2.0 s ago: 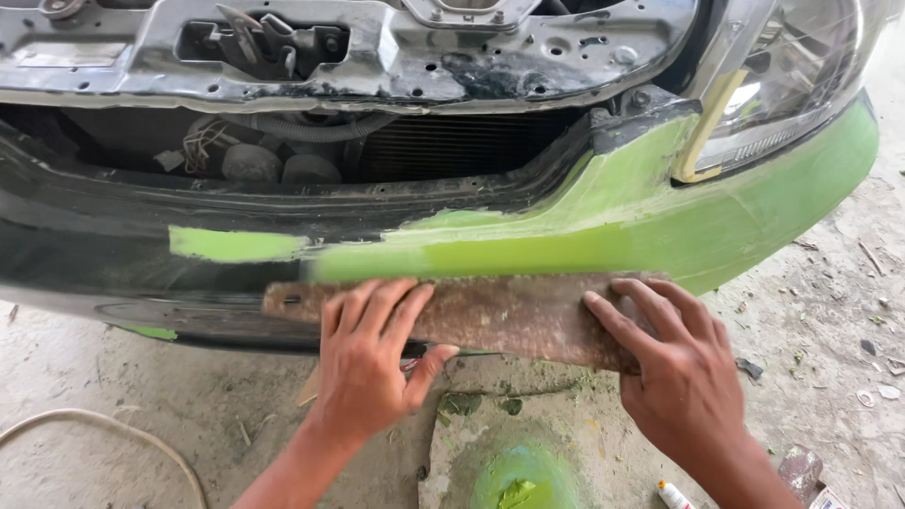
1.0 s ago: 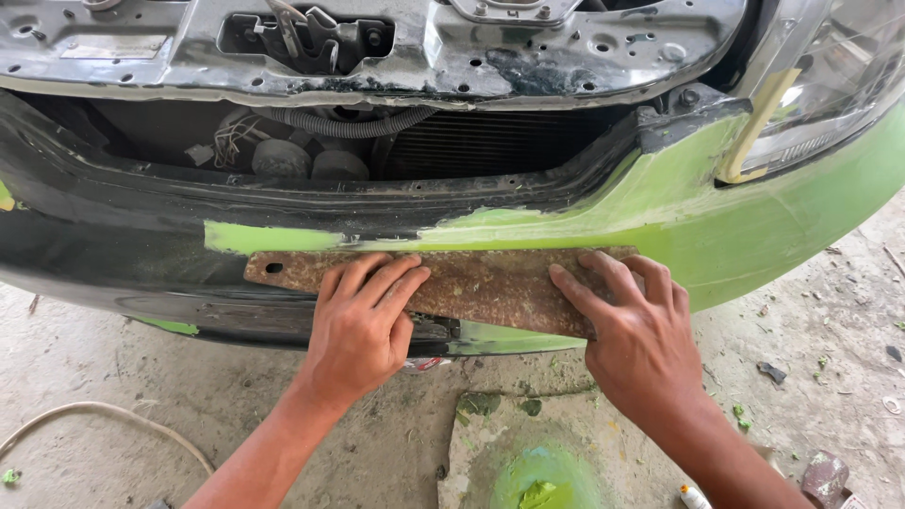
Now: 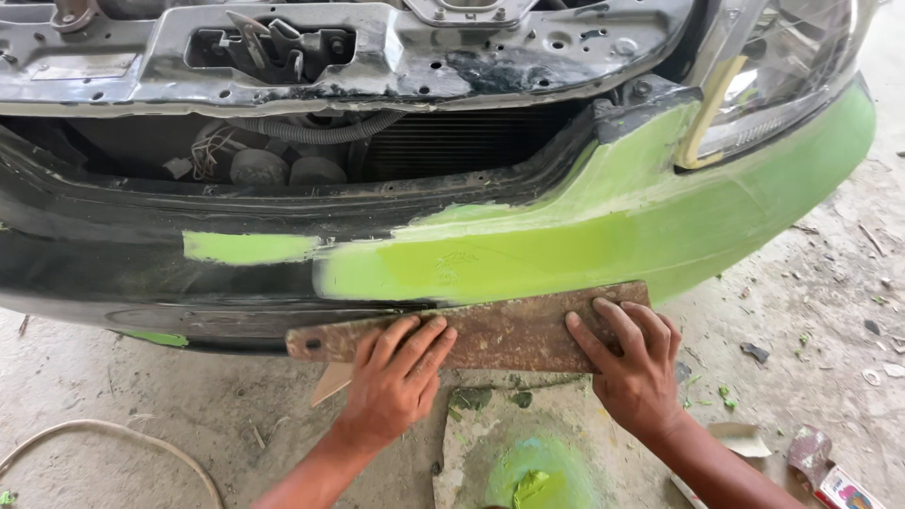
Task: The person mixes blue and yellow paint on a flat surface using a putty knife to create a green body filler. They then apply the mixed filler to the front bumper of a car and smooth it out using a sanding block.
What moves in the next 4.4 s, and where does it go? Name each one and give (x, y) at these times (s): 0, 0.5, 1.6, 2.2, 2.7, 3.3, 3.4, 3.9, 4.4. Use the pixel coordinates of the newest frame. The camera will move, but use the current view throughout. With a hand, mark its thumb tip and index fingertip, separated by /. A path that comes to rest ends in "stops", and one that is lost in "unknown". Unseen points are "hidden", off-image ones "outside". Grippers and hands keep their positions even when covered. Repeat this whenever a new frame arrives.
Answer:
rusty tapered saw blade: (492, 334) (501, 268) (497, 271) (513, 331) (502, 265) (506, 269) (506, 277) (519, 314) (509, 288)
left hand: (435, 361)/(452, 332) (450, 295)/(449, 256) (468, 300)/(441, 253) (480, 359)/(450, 310) (475, 297)/(449, 247) (478, 300)/(447, 253) (480, 310)/(447, 261) (488, 351)/(457, 306) (487, 328)/(455, 278)
right hand: (614, 358)/(574, 321) (641, 305)/(596, 255) (657, 309)/(596, 247) (675, 363)/(609, 297) (652, 304)/(602, 242) (661, 301)/(600, 245) (663, 310)/(603, 252) (639, 328)/(611, 297) (661, 320)/(619, 270)

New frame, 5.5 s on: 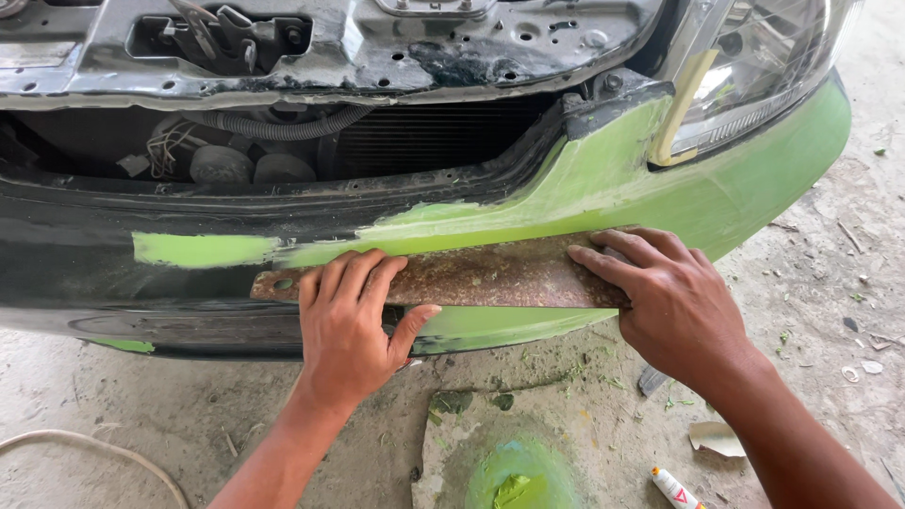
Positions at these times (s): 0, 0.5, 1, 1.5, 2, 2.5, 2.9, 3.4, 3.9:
rusty tapered saw blade: (467, 276) (483, 314) (508, 347) (506, 464) (438, 444) (414, 472) (395, 496) outside (504, 501)
wide putty knife with yellowish grip: hidden hidden hidden hidden outside outside outside outside (685, 496)
left hand: (432, 310)/(402, 263) (443, 356)/(409, 299) (475, 387)/(441, 330) (477, 484)/(488, 453) outside unknown
right hand: (635, 304)/(571, 250) (637, 349)/(585, 287) (645, 376)/(609, 327) (629, 483)/(573, 442) outside/(644, 477) outside/(648, 503) outside outside/(589, 501) (689, 477)/(683, 444)

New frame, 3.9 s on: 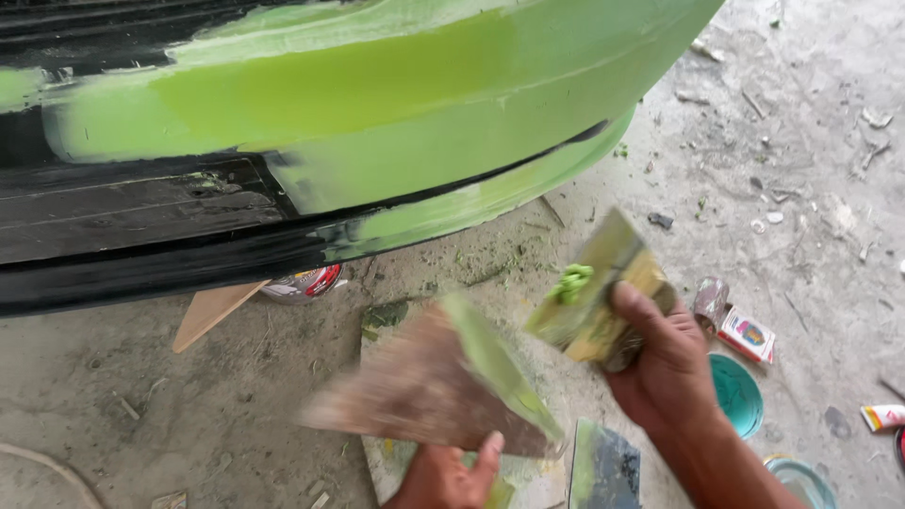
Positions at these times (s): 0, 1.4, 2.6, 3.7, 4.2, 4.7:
rusty tapered saw blade: (431, 385) (425, 322) (302, 328) (322, 342) (188, 386) (244, 312)
wide putty knife with yellowish grip: (600, 294) (503, 431) (475, 447) (468, 451) (518, 407) (559, 370)
left hand: (498, 438)/(496, 417) (420, 377)/(405, 423) (342, 414)/(350, 396) (361, 401)/(376, 409) (186, 399)/(214, 424) (247, 330)/(262, 357)
right hand: (609, 298)/(603, 273) (510, 419)/(500, 407) (482, 437)/(463, 423) (482, 430)/(482, 406) unknown

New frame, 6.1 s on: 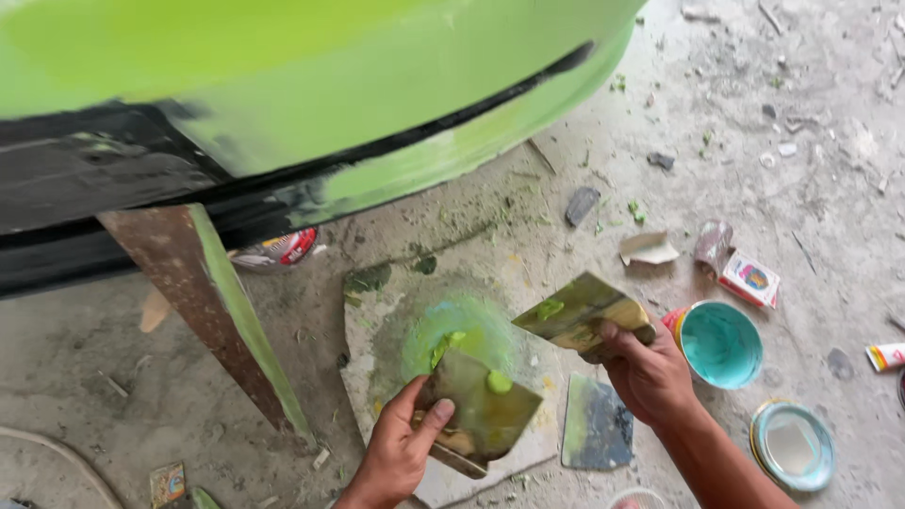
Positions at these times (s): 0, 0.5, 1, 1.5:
wide putty knife with yellowish grip: (584, 318) (568, 351) (563, 322) (482, 348)
wide putty knife with dark stained blade: (477, 410) (479, 390) (354, 359) (348, 385)
left hand: (450, 402)/(455, 383) (471, 375)/(475, 339) (348, 366)/(340, 329) (378, 385)/(376, 352)
right hand: (607, 326)/(598, 304) (608, 384)/(565, 375) (598, 333)/(563, 301) (493, 372)/(468, 339)

